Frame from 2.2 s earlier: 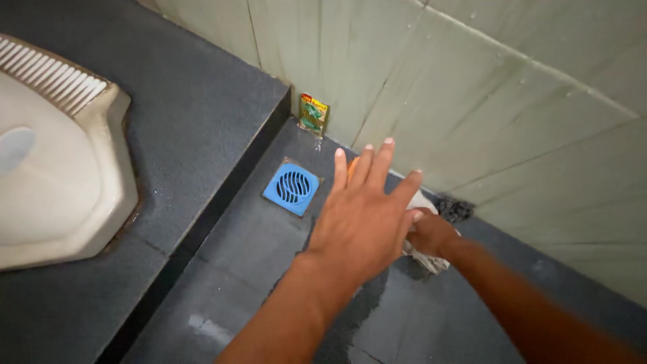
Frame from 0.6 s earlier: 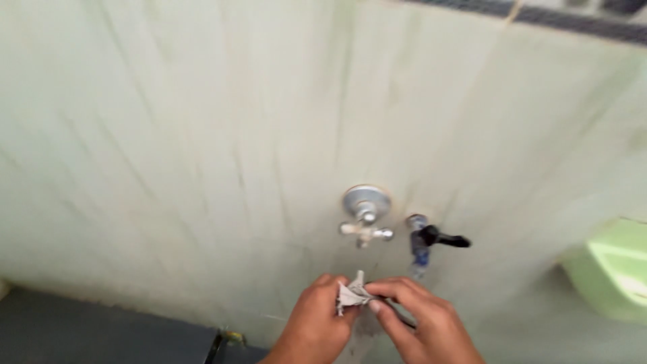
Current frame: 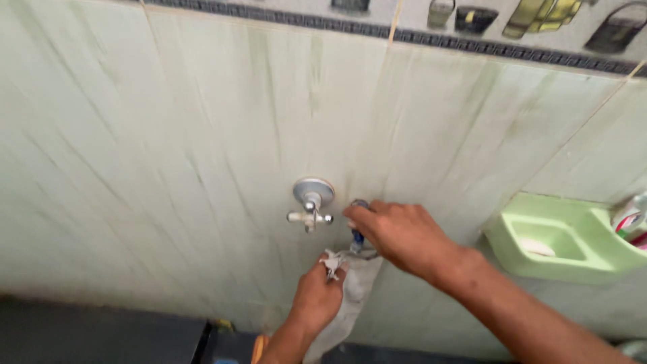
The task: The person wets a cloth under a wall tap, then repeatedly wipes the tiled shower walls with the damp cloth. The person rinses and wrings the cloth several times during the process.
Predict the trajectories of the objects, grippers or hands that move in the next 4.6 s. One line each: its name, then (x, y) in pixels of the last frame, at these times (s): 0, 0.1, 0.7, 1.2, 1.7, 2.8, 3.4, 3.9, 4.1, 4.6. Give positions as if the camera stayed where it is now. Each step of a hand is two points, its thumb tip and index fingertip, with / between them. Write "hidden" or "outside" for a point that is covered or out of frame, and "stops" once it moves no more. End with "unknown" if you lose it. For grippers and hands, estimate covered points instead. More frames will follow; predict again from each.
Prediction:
grey cloth rag: (350, 293) (355, 295) (354, 303) (319, 297) (358, 306) (340, 303) (328, 285) (327, 279) (327, 277) (332, 288)
black tap lever handle: (364, 215) (357, 216) (385, 224) stops
left hand: (343, 265)/(337, 260) (348, 269)/(343, 267) (347, 260)/(343, 269) (309, 250)/(309, 263) (352, 281)/(350, 271) (323, 270)/(320, 258) (306, 270)/(265, 248) (284, 275)/(301, 252) (278, 269)/(287, 259) (309, 263)/(307, 258)
right hand: (357, 228)/(351, 214) (351, 226)/(347, 216) (385, 257)/(386, 247) (328, 269)/(327, 264) (370, 272)/(369, 274) (359, 273)/(352, 263) (366, 266)/(361, 250) (361, 274)/(363, 252) (360, 280)/(364, 263) (371, 252)/(367, 248)

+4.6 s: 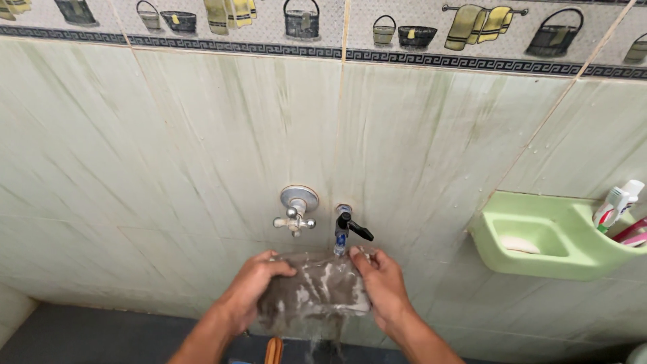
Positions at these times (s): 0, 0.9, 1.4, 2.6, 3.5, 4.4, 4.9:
grey cloth rag: (316, 289) (296, 285) (323, 284) (334, 303) (307, 281) (469, 284) (533, 265)
black tap lever handle: (357, 229) (357, 229) (357, 229) (369, 234) (368, 220) (360, 220) (360, 220)
left hand: (292, 266)/(292, 262) (264, 256)/(264, 246) (311, 251)/(335, 277) (370, 251)/(361, 241) (386, 248)/(384, 235) (458, 250)/(438, 244) (554, 282)/(529, 240)
right hand: (352, 254)/(351, 251) (327, 271)/(325, 266) (317, 286)/(320, 267) (346, 255)/(318, 258) (362, 257)/(342, 259) (479, 264)/(436, 266) (579, 250)/(501, 242)

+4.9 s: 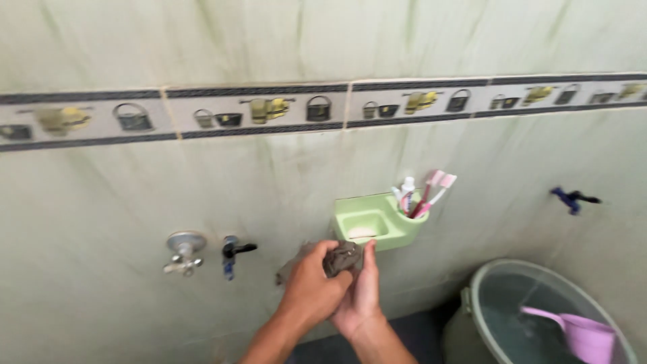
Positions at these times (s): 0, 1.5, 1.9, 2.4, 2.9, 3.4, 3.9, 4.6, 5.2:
grey cloth rag: (342, 261) (568, 155) (559, 159) (585, 172) (565, 206) (540, 230) (561, 222) (551, 229) (602, 191)
left hand: (347, 271)/(335, 244) (567, 144)/(565, 133) (557, 156)/(559, 149) (573, 153)/(571, 146) (579, 169)/(575, 162) (567, 197)/(555, 194) (569, 196)/(558, 190) (566, 202)/(557, 199) (540, 193)/(535, 191)
right hand: (371, 242)/(325, 247) (576, 147)/(563, 142) (563, 159)/(562, 152) (591, 161)/(601, 152) (562, 199)/(558, 188) (553, 217)/(548, 212) (571, 212)/(571, 207) (556, 215)/(551, 211) (617, 171)/(614, 163)

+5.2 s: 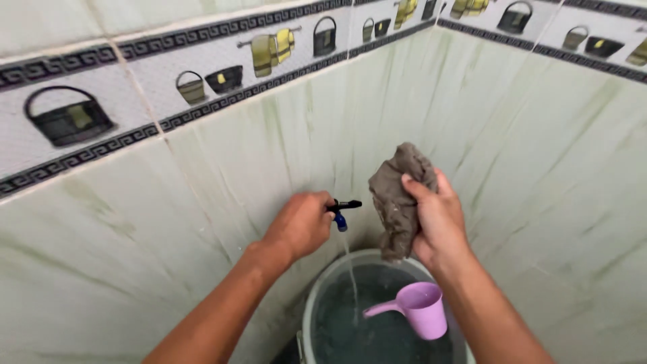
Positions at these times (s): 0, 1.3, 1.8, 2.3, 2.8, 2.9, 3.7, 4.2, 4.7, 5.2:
grey cloth rag: (398, 200) (323, 230) (324, 224) (355, 222) (356, 210) (359, 213) (325, 236) (296, 248) (212, 270) outside
left hand: (332, 210)/(332, 204) (316, 194)/(315, 187) (300, 204)/(304, 196) (346, 189)/(348, 182) (357, 173)/(349, 171) (359, 170)/(349, 172) (339, 209)/(337, 224) (302, 263)/(284, 267) (216, 309)/(199, 254) outside
right hand: (410, 169)/(412, 155) (328, 217)/(318, 211) (340, 216)/(330, 206) (371, 219)/(360, 211) (357, 191)/(352, 186) (365, 186)/(358, 180) (339, 192)/(333, 193) (287, 198)/(283, 218) (210, 206)/(218, 222) outside

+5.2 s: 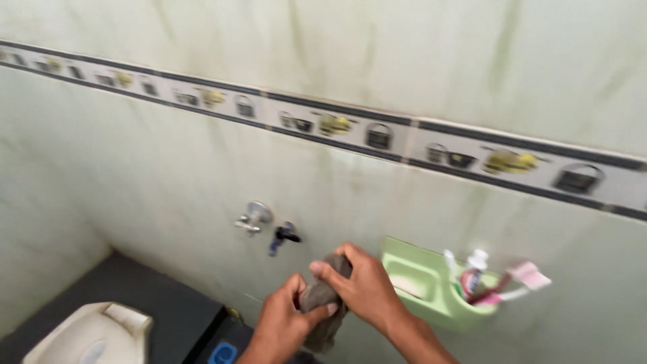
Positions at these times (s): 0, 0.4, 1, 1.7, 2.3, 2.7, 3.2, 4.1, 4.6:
grey cloth rag: (323, 298) (273, 310) (256, 287) (245, 287) (262, 280) (247, 270) (259, 281) (258, 278) (233, 272)
black tap lever handle: (288, 235) (288, 235) (254, 233) (273, 238) (273, 238) (273, 238) (273, 238) (273, 238) (266, 227)
left hand: (330, 307)/(303, 300) (276, 307)/(276, 292) (260, 285)/(251, 282) (236, 263)/(237, 271) (249, 278)/(245, 273) (229, 271)/(226, 267) (244, 263)/(258, 272) (249, 258)/(225, 266) (277, 244)/(268, 247)
right hand: (316, 266)/(337, 264) (266, 268)/(284, 270) (243, 236)/(254, 237) (260, 262)/(257, 267) (273, 281)/(285, 287) (246, 264)/(241, 270) (264, 267)/(261, 270) (262, 255)/(254, 266) (267, 261)/(255, 254)

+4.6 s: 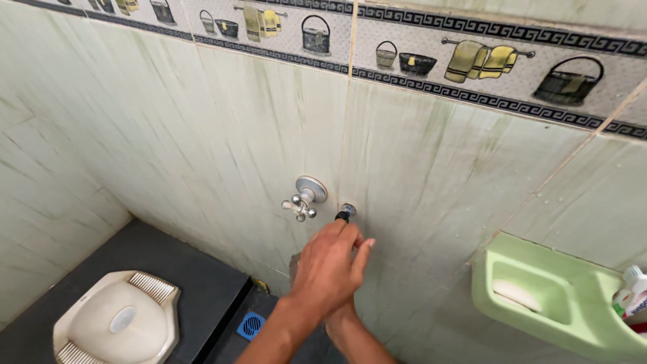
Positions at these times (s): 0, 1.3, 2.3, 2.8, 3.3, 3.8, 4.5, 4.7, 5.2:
grey cloth rag: (295, 267) (337, 300) (409, 282) outside outside outside outside outside outside
black tap lever handle: (344, 218) (352, 204) (352, 204) (352, 204) hidden hidden hidden hidden hidden
left hand: (370, 245)/(356, 247) (331, 255)/(328, 270) (358, 236)/(400, 254) outside outside outside outside outside outside
right hand: (336, 256)/(319, 246) (353, 259)/(344, 265) (433, 255)/(435, 220) outside outside outside outside outside outside

